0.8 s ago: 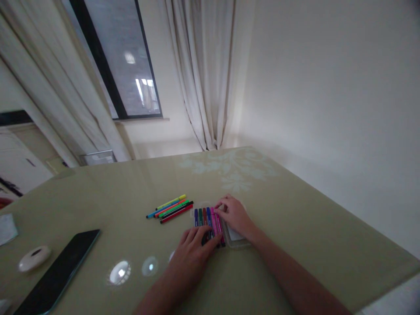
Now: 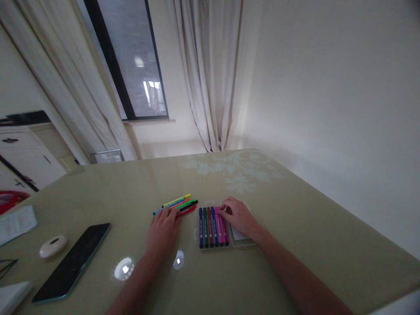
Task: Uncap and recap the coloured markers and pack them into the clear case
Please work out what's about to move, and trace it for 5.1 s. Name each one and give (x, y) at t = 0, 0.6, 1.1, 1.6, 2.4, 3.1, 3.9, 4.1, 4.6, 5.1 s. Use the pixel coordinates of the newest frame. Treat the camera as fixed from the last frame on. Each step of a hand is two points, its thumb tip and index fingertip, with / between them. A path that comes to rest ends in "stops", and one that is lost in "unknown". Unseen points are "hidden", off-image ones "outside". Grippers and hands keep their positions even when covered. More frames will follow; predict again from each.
clear plastic marker case: (228, 226) (228, 226) (228, 226) (228, 226) (220, 230) stops
red marker: (184, 213) (203, 213) (201, 219) (202, 219) (223, 228) (223, 231) stops
black marker: (187, 207) (187, 207) (187, 207) (187, 207) (187, 207) (187, 207) (187, 207) (187, 207) (182, 210) (202, 218)
left hand: (177, 215)/(180, 215) (194, 215)/(198, 221) (201, 222)/(201, 221) (201, 223)/(202, 220) (216, 255)/(224, 233) (216, 253)/(227, 242) (219, 256)/(229, 245) (204, 232)/(209, 224) (175, 215)/(175, 216) (201, 223)/(200, 220)
right hand: (219, 211)/(219, 212) (211, 212)/(210, 212) (213, 207)/(209, 204) (213, 207)/(210, 204) (221, 206)/(217, 205) (219, 212)/(216, 210) (219, 215)/(219, 214) (219, 214)/(219, 212) (219, 212)/(218, 211) (212, 205)/(211, 208)

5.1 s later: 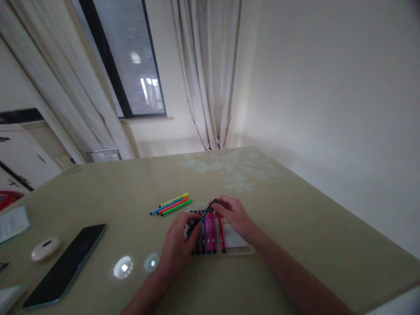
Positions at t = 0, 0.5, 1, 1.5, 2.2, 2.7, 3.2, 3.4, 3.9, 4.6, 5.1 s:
clear plastic marker case: (219, 231) (219, 231) (212, 231) (211, 231) (212, 231) (212, 231) (212, 231) (212, 231) (212, 231) (207, 231) (207, 231)
pink marker: (214, 233) (214, 233) (207, 219) (207, 219) (208, 234) (208, 234) (208, 234) (208, 234) (208, 234) (200, 218) (200, 218)
red marker: (221, 233) (221, 233) (215, 224) (215, 224) (216, 232) (216, 232) (216, 232) (216, 232) (216, 232) (208, 219) (209, 219)
black marker: (199, 219) (228, 212) (221, 229) (221, 230) (221, 231) (221, 232) (221, 232) (221, 232) (221, 232) (214, 224) (215, 226)
bright green marker: (177, 208) (177, 208) (177, 208) (177, 208) (177, 208) (178, 208) (179, 207) (190, 207) (204, 220) (222, 226) (220, 227)
left hand: (199, 222)/(198, 220) (218, 256)/(221, 229) (212, 253)/(224, 236) (214, 254)/(226, 241) (208, 239)/(212, 226) (171, 214)/(171, 211) (170, 212)/(171, 212) (183, 213)/(184, 211) (203, 228)/(203, 223) (215, 254)/(220, 231) (215, 254)/(224, 235)
right hand: (211, 204)/(209, 208) (225, 194)/(223, 192) (215, 211)/(215, 208) (217, 214)/(216, 214) (218, 215)/(218, 216) (218, 211)/(217, 213) (216, 211)/(216, 214) (213, 209)/(212, 211) (213, 203)/(210, 206) (217, 207)/(214, 204) (217, 216)/(215, 216)

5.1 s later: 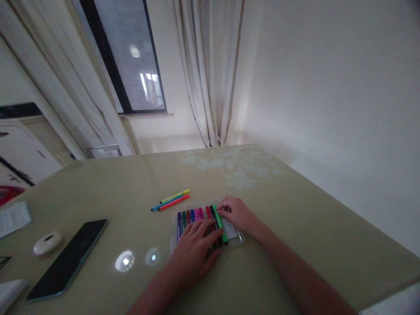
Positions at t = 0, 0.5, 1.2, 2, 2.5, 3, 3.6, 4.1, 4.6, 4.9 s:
clear plastic marker case: (207, 227) (208, 228) (208, 228) (205, 228) (203, 229) (202, 229) (202, 229) (202, 229) (200, 229) (198, 229)
pink marker: (201, 214) (203, 231) (203, 231) (199, 216) (196, 215) (197, 215) (197, 230) (196, 222) (196, 216) (193, 216)
red marker: (209, 215) (212, 228) (212, 228) (207, 215) (204, 215) (204, 215) (206, 231) (206, 231) (203, 215) (201, 215)
black marker: (215, 222) (217, 227) (217, 227) (211, 215) (209, 215) (209, 215) (211, 229) (211, 229) (207, 215) (205, 215)
bright green marker: (220, 224) (221, 226) (221, 226) (218, 224) (214, 220) (214, 221) (215, 227) (215, 227) (212, 215) (210, 215)
orange marker: (174, 203) (178, 201) (201, 214) (229, 205) (219, 220) (220, 224) (220, 226) (220, 226) (218, 219) (215, 217)
light blue marker: (167, 204) (167, 204) (167, 204) (167, 204) (167, 204) (167, 204) (170, 203) (209, 211) (226, 213) (221, 222)
left hand: (215, 250)/(225, 232) (169, 209)/(173, 205) (199, 218)/(199, 214) (217, 250)/(223, 233) (215, 248)/(224, 231) (216, 250)/(225, 234) (159, 208)/(158, 210) (203, 225)/(203, 225) (219, 250)/(224, 226) (217, 249)/(224, 228)
right hand: (217, 212)/(216, 212) (217, 212)/(216, 212) (211, 204)/(208, 209) (226, 189)/(223, 189) (216, 206)/(212, 202) (217, 213)/(215, 214) (217, 211)/(215, 212) (214, 199)/(212, 204) (221, 198)/(220, 194) (217, 208)/(214, 203)

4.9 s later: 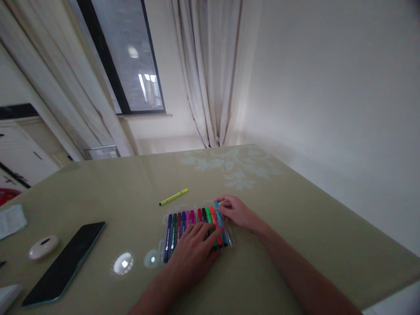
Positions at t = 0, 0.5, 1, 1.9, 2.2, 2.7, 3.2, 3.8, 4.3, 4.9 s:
clear plastic marker case: (198, 230) (198, 230) (198, 231) (197, 230) (197, 231) (197, 231) (197, 231) (197, 231) (198, 222) (200, 219)
pink marker: (193, 217) (193, 217) (194, 231) (192, 217) (193, 221) stops
red marker: (200, 216) (200, 216) (203, 229) (200, 217) (200, 219) (200, 219) (200, 219) (201, 219) stops
black marker: (205, 216) (205, 215) (207, 228) (204, 216) (205, 218) (205, 218) (205, 218) (205, 218) (206, 222) (209, 219)
bright green marker: (209, 216) (210, 216) (212, 227) (209, 216) (210, 218) (210, 218) (210, 218) (210, 218) (211, 221) (213, 218)
orange marker: (215, 218) (215, 220) (217, 226) (213, 217) (214, 218) (214, 218) (214, 218) (215, 218) (215, 221) (217, 217)
yellow marker: (174, 197) (174, 197) (175, 196) (222, 211) (222, 219) (225, 221) (225, 224) (225, 224) (224, 220) (226, 216)
left hand: (217, 251)/(224, 229) (218, 251)/(225, 234) (164, 206)/(168, 200) (216, 242)/(223, 231) (218, 250)/(232, 241) (218, 250)/(231, 238) (216, 249)/(231, 240) (221, 248)/(232, 238) (190, 214)/(188, 211) (175, 204)/(173, 208)
right hand: (216, 209)/(213, 203) (223, 213)/(218, 213) (224, 209)/(219, 213) (219, 195)/(217, 200) (218, 208)/(218, 206) (219, 205)/(220, 201) (218, 207)/(218, 206) (220, 208)/(219, 206) (226, 202)/(227, 202) (226, 196)/(229, 207)

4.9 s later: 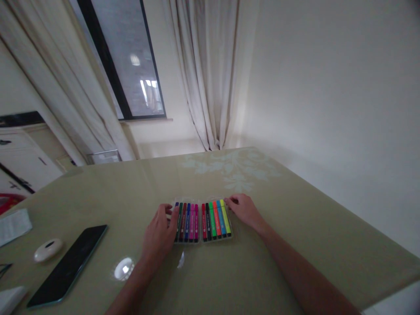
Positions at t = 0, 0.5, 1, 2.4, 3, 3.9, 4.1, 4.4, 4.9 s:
clear plastic marker case: (200, 221) (201, 217) (196, 212) (203, 216) (203, 222) (214, 217) (220, 218) (222, 218) (230, 207)
orange marker: (217, 220) (208, 216) hidden hidden hidden hidden hidden hidden hidden
light blue marker: (221, 219) (210, 213) hidden hidden hidden hidden hidden hidden hidden
yellow marker: (226, 218) (212, 210) (197, 210) (206, 213) (205, 221) (222, 214) hidden hidden hidden
left hand: (176, 207)/(173, 211) (184, 211)/(186, 204) (203, 226)/(194, 203) (202, 233)/(201, 207) (202, 235)/(203, 209) (210, 240)/(212, 212) (209, 240)/(215, 219) (207, 230)/(210, 224) (195, 219)/(190, 230)
right hand: (225, 199)/(228, 209) (218, 200)/(211, 197) (208, 220)/(197, 210) (209, 226)/(197, 221) (213, 215)/(208, 195) (224, 195)/(219, 191) (225, 193)/(223, 193) (221, 199)/(220, 193) (219, 209)/(216, 201)

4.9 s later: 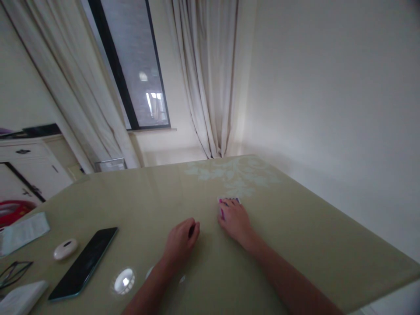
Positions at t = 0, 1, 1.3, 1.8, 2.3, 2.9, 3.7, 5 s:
clear plastic marker case: (231, 212) (264, 199) (264, 199) (264, 199) (264, 199) (263, 200) (210, 218) (205, 222)
left hand: (198, 224)/(193, 235) (205, 233)/(199, 244) (206, 236)/(199, 249) (209, 244)/(203, 254) (208, 246)/(203, 256) (209, 246)/(203, 257) (212, 241)/(207, 217) (202, 238)/(206, 216)
right hand: (220, 215)/(217, 206) (216, 215)/(212, 207) (211, 222)/(206, 216) (211, 225)/(206, 218) (210, 226)/(206, 219) (260, 189)/(269, 186) (216, 219)/(213, 210) (210, 230)/(199, 222)

